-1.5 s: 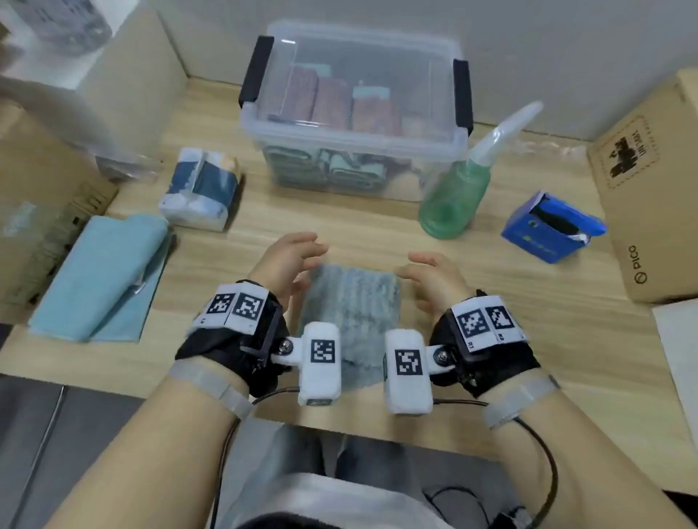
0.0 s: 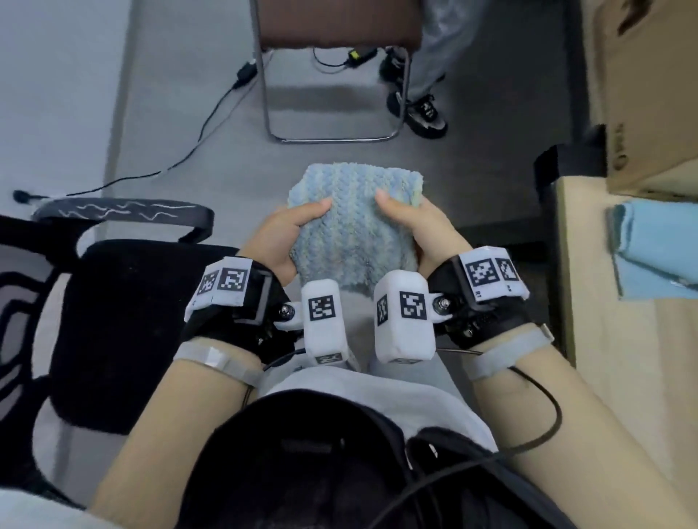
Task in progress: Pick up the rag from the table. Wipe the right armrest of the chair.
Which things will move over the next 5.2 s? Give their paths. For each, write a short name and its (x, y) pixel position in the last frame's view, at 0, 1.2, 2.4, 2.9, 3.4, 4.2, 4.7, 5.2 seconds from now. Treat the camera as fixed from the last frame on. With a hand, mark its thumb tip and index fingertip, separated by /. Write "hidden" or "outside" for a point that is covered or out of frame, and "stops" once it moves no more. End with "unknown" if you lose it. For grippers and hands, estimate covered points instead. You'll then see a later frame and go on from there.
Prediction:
light blue-grey rag: (356, 221) (136, 145) (110, 180) (117, 178) (158, 224) (164, 230) (100, 187) (177, 248)
black mesh-back office chair: (131, 327) (131, 327) (143, 332) (157, 335) (157, 337) (158, 338) (152, 337) (142, 345)
left hand: (335, 206)/(349, 207) (130, 230)/(149, 230) (213, 264)/(226, 254) (229, 275)/(250, 271) (231, 280)/(251, 270) (227, 278)/(248, 272) (221, 270)/(232, 257) (209, 308)/(219, 272)
right hand: (371, 198)/(363, 192) (123, 133)/(138, 156) (94, 168)/(95, 169) (90, 162)/(100, 163) (193, 239)/(159, 242) (196, 239)/(168, 241) (86, 175)/(78, 170) (178, 241)/(178, 247)

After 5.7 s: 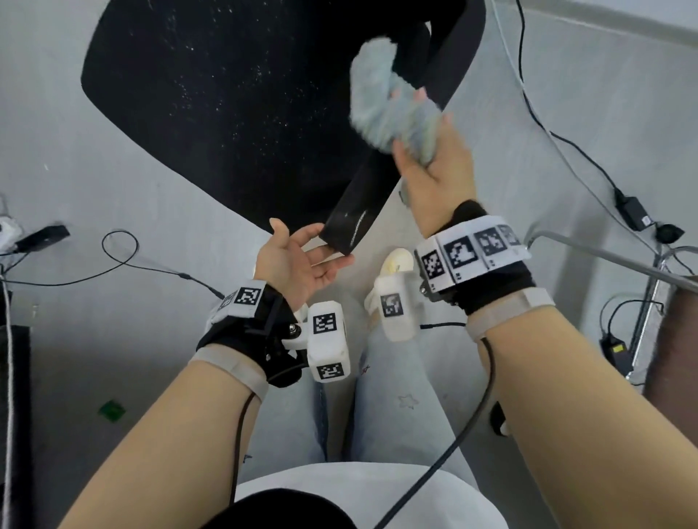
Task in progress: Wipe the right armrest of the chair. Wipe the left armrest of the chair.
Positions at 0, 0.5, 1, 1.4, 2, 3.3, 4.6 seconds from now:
light blue-grey rag: (393, 107) (361, 209) (378, 160) (379, 201) (441, 223) outside outside
black mesh-back office chair: (251, 71) (250, 55) (254, 61) (261, 75) (287, 56) outside outside
left hand: (278, 217)/(329, 231) (265, 195)/(326, 213) (280, 188)/(333, 210) (312, 183)/(351, 205) (379, 146)/(400, 192) outside/(10, 31) outside
right hand: (392, 135)/(406, 104) (371, 217)/(368, 208) (368, 215)/(365, 164) (366, 256)/(356, 220) (454, 228)/(447, 222) outside outside

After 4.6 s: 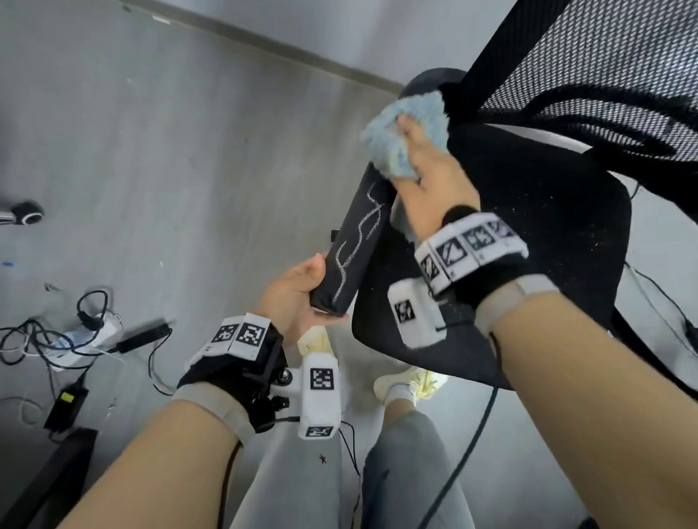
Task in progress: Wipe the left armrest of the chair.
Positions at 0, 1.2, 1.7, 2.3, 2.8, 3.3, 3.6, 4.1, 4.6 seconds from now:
light blue-grey rag: (406, 133) (356, 265) (365, 226) (348, 255) (345, 263) (366, 282) (445, 351) (417, 263) (385, 374)
black mesh-back office chair: (502, 245) (509, 252) (509, 252) (503, 256) (503, 258) (510, 260) (514, 255) (532, 261) (515, 255)
left hand: (322, 257)/(347, 257) (283, 245)/(350, 264) (277, 269)/(330, 272) (266, 265)/(335, 267) (265, 263)/(333, 269) (263, 271)/(323, 267) (293, 291)/(334, 292) (302, 279)/(316, 265) (299, 280)/(315, 270)
right hand: (394, 167)/(397, 112) (360, 309)/(331, 278) (362, 275)/(335, 237) (353, 306)/(314, 289) (339, 313)/(313, 308) (375, 331)/(342, 321) (461, 339)/(454, 325) (417, 272)/(412, 241) (397, 369)/(372, 346)

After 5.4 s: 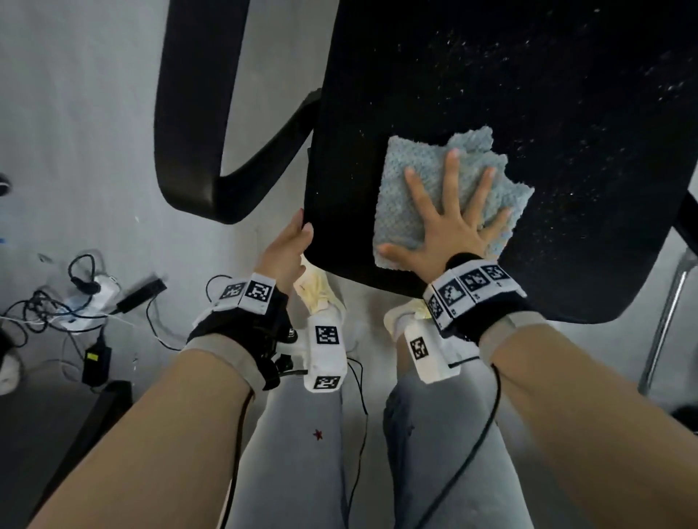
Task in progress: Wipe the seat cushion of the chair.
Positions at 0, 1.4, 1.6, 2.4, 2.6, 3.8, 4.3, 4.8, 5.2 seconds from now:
light blue-grey rag: (445, 199) (425, 123) (367, 211) (467, 163) (463, 184) hidden (501, 200) (450, 243) (498, 215)
black mesh-back office chair: (507, 125) (491, 120) (502, 115) (523, 102) (524, 100) (520, 108) (520, 122) (516, 123) (515, 120)
left hand: (310, 220)/(303, 205) (317, 247)/(312, 225) (320, 251)/(321, 225) (366, 243)/(365, 197) (379, 238)/(375, 192) (371, 244)/(371, 201) (381, 255)/(374, 208) (387, 250)/(377, 208) (389, 249)/(376, 209)
right hand: (380, 243)/(411, 166) (377, 145)/(386, 88) (355, 259)/(313, 226) (428, 196)/(420, 142) (442, 221)/(420, 176) unknown

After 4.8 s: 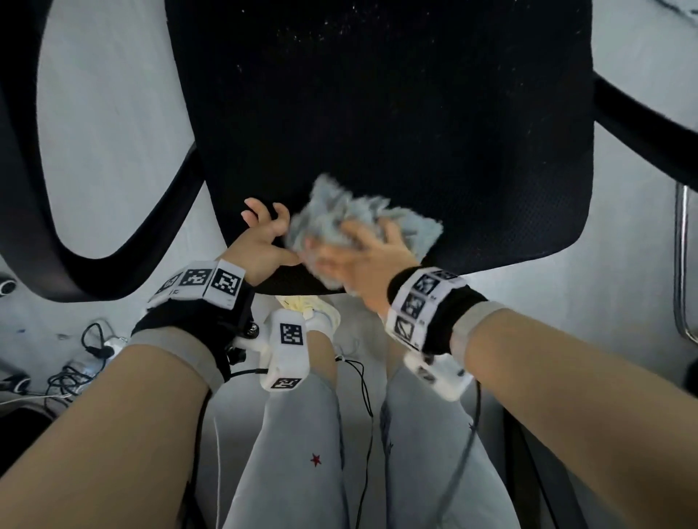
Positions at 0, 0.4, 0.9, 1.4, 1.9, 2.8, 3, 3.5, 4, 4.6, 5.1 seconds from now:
light blue-grey rag: (360, 227) (396, 186) (431, 219) (442, 221) (436, 202) (438, 196) (539, 169) (449, 239) (460, 222) (476, 212) (521, 103)
left hand: (302, 251)/(289, 213) (305, 250)/(289, 214) (375, 250)/(310, 188) (353, 246)/(310, 188) (335, 247)/(317, 207) (337, 245)/(327, 205) (340, 246)/(328, 204) (337, 249)/(323, 204) (340, 245)/(328, 204) (340, 240)/(334, 209) (350, 204)/(274, 146)
right hand: (351, 279)/(302, 241) (378, 237)/(341, 177) (414, 268)/(380, 227) (428, 270)/(389, 233) (438, 244)/(391, 203) (416, 234)/(386, 188) (515, 207)/(505, 157) (415, 259)/(420, 223) (442, 243)/(455, 212) (455, 234)/(458, 205) (500, 114)/(513, 68)

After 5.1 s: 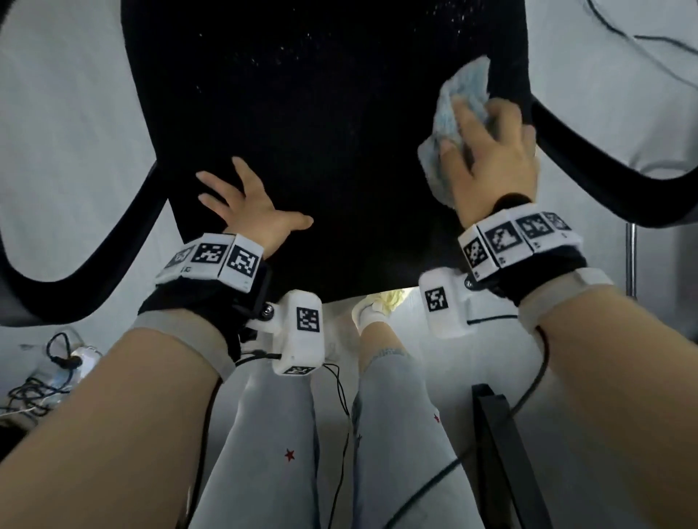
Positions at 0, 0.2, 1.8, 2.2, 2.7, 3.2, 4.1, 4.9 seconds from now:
light blue-grey rag: (464, 131) (464, 109) (337, 180) (446, 52) (384, 85) (341, 47) (299, 54) (240, 148)
left hand: (311, 220)/(237, 164) (300, 209)/(201, 154) (295, 153)/(281, 135) (281, 144)/(250, 98) (321, 154)/(198, 99) (321, 207)/(207, 124) (319, 215)/(217, 138) (281, 229)/(163, 163)
right hand: (444, 141)/(456, 98) (411, 131)/(428, 79) (417, 147)/(392, 149) (419, 81)/(423, 52) (319, 130)/(329, 49) (313, 85)/(288, 16) (287, 98)/(242, 46) (212, 195)/(175, 153)

